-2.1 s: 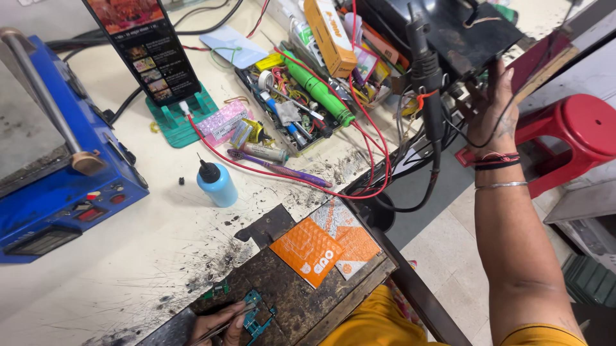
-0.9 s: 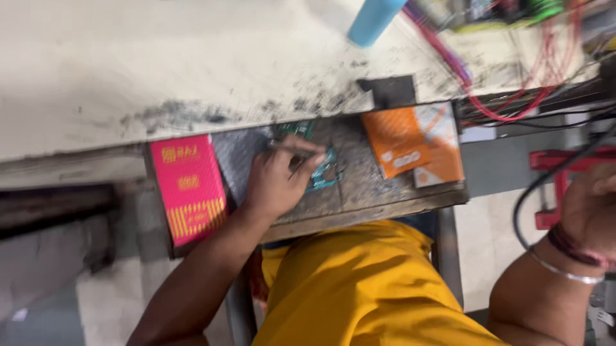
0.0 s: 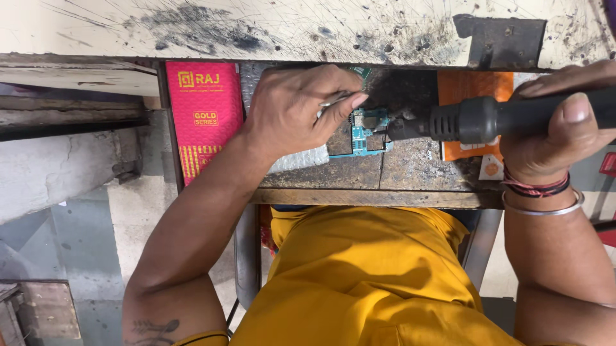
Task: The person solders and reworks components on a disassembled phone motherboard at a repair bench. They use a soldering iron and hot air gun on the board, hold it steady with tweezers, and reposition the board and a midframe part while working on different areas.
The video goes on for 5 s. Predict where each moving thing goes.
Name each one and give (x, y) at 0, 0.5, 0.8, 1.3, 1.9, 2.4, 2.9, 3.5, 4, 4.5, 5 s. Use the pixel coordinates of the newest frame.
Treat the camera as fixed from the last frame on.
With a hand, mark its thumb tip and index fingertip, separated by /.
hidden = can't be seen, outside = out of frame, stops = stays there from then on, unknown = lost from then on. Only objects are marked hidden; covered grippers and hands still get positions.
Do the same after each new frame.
black hot air gun: (510, 117) (481, 106) (485, 104) (478, 98) (470, 88) (473, 88) (475, 87) (484, 84) (496, 77) (488, 104) (473, 120)
metal tweezers: (335, 100) (316, 76) (324, 68) (324, 64) (329, 61) (328, 62) (335, 69) (332, 67) (332, 52) (319, 79) (304, 98)
left hand: (364, 96)/(350, 89) (342, 77)/(318, 85) (347, 70)/(321, 83) (347, 65)/(337, 65) (349, 69)/(330, 74) (352, 71)/(338, 76) (359, 80)/(356, 73) (356, 77)/(353, 68) (360, 65)/(354, 59) (348, 98)/(339, 94) (332, 115)/(324, 112)
right hand: (576, 106)/(535, 104) (543, 85)/(506, 79) (546, 87)/(508, 77) (531, 80)/(510, 66) (515, 71)/(501, 58) (519, 69)/(500, 61) (523, 67)/(506, 58) (532, 61)/(515, 58) (551, 52)/(525, 54) (545, 98)/(519, 91) (527, 121)/(509, 111)

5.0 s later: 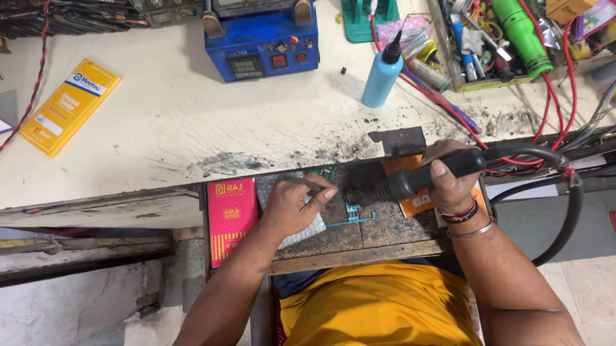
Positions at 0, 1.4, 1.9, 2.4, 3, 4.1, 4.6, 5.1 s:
metal tweezers: (314, 185) (301, 177) (295, 174) (293, 172) stops
left hand: (332, 190)/(328, 192) (322, 182)/(319, 182) (317, 178)/(312, 179) (315, 177)/(310, 177) stops
right hand: (436, 165)/(431, 165) (434, 158)/(430, 161) (431, 154)/(430, 156) (428, 154)/(427, 156) (426, 155)/(423, 156) (428, 149)/(427, 152) (430, 146)/(431, 147) (435, 143)/(436, 143)

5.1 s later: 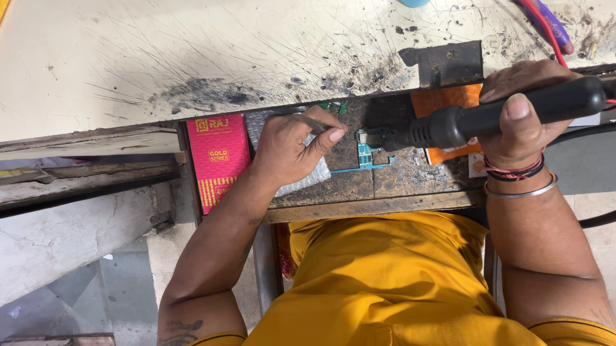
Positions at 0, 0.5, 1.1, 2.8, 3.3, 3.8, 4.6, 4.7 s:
black hot air gun: (478, 121) (481, 120) outside outside outside outside hidden hidden
green soldering iron: hidden hidden hidden hidden hidden hidden (505, 198) (481, 185)
metal tweezers: (315, 124) (315, 125) (307, 127) (305, 114) (296, 144) (260, 179) (282, 122) (288, 116)
left hand: (344, 132)/(336, 129) (344, 130)/(338, 129) (336, 132)/(338, 132) (336, 123)/(335, 122) (323, 157)/(321, 151) (288, 197)/(284, 186) (307, 137)/(305, 131) (313, 128)/(311, 126)
right hand: (513, 101)/(507, 95) (519, 97)/(510, 93) outside unknown

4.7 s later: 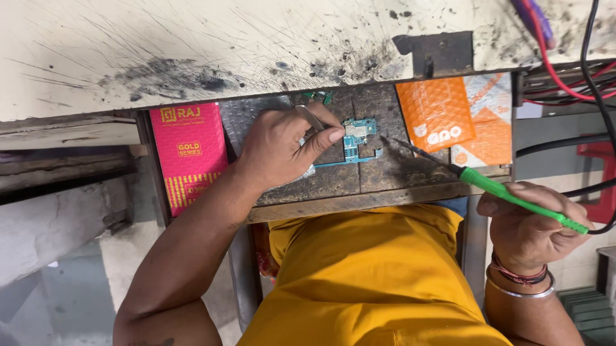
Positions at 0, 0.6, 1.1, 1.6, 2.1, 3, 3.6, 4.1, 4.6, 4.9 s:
green soldering iron: (486, 184) (471, 153) (451, 158) (437, 157) (438, 157) (437, 160) (441, 165) (437, 165) stops
metal tweezers: (314, 119) (321, 106) (325, 109) (322, 107) (324, 113) stops
left hand: (341, 133)/(334, 129) (355, 119)/(346, 116) (354, 126)/(342, 121) (350, 114)/(346, 107) (354, 120)/(348, 113) (350, 117)/(349, 112) (361, 117)/(353, 114) stops
right hand: (549, 225)/(514, 190) (451, 159)/(461, 143) (451, 152)/(452, 149) (435, 152)/(435, 146) (433, 151)/(436, 143) (430, 153)/(434, 149) (432, 160)/(435, 151) (430, 165)/(433, 153) stops

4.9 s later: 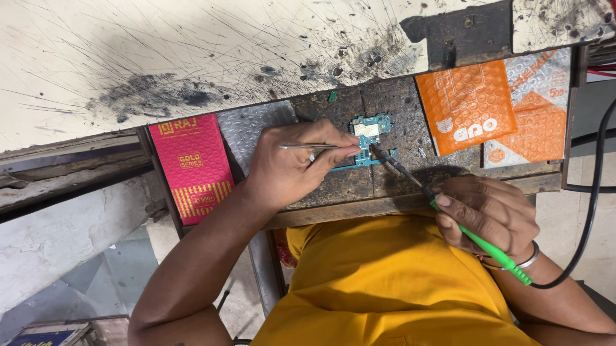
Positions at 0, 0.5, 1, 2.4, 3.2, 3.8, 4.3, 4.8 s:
green soldering iron: (447, 213) (444, 217) (442, 221) (436, 224) (431, 224) (429, 224) (429, 224) (445, 220)
metal tweezers: (311, 147) (314, 148) (312, 146) (318, 149) (318, 148) (319, 147) (324, 150) (321, 145)
teal phone motherboard: (367, 138) (369, 139) (371, 141) (376, 148) (376, 145) stops
left hand: (350, 149)/(342, 146) (352, 150)/(344, 149) (351, 149)/(344, 146) (362, 156)/(353, 153) (362, 156)/(353, 151) (363, 155)/(355, 150) (369, 156)/(359, 150) (365, 152)/(357, 146)
right hand: (438, 202)/(439, 197) (436, 207)/(435, 201) (429, 218)/(433, 212) (424, 228)/(428, 224) (432, 227)/(425, 225) (434, 226)/(424, 224) (437, 227)/(422, 222) (424, 242)/(431, 222)

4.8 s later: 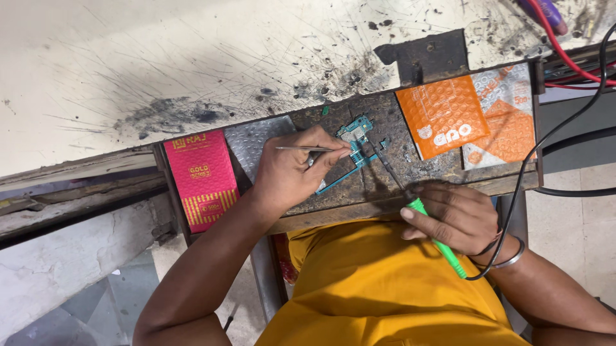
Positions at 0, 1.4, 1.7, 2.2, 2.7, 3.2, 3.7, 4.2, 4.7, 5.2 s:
right hand: (402, 230)/(404, 209) (399, 219)/(396, 210) (412, 213)/(396, 204) (408, 205)/(399, 202) stops

